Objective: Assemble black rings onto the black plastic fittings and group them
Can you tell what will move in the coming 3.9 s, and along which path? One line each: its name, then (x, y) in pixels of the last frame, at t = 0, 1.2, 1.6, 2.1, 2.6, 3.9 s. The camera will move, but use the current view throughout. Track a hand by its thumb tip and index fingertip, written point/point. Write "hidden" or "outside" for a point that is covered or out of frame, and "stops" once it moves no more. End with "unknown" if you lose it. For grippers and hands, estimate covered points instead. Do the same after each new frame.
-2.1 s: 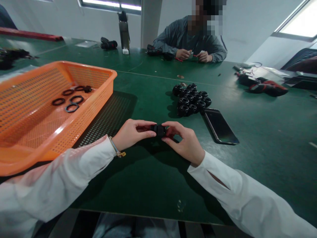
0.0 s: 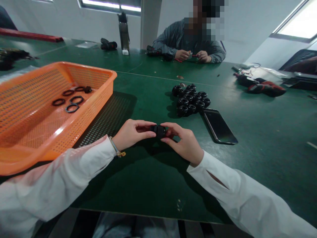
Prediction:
left hand: (156, 136)/(157, 126) (159, 138)/(160, 131) (158, 140)/(159, 132) (160, 139)/(160, 136) (158, 142)/(159, 136) (157, 142)/(157, 136)
right hand: (162, 138)/(159, 128) (161, 136)/(159, 127) (160, 138)/(159, 130) (160, 141)/(157, 127) (158, 143)/(157, 131) (156, 141)/(156, 134)

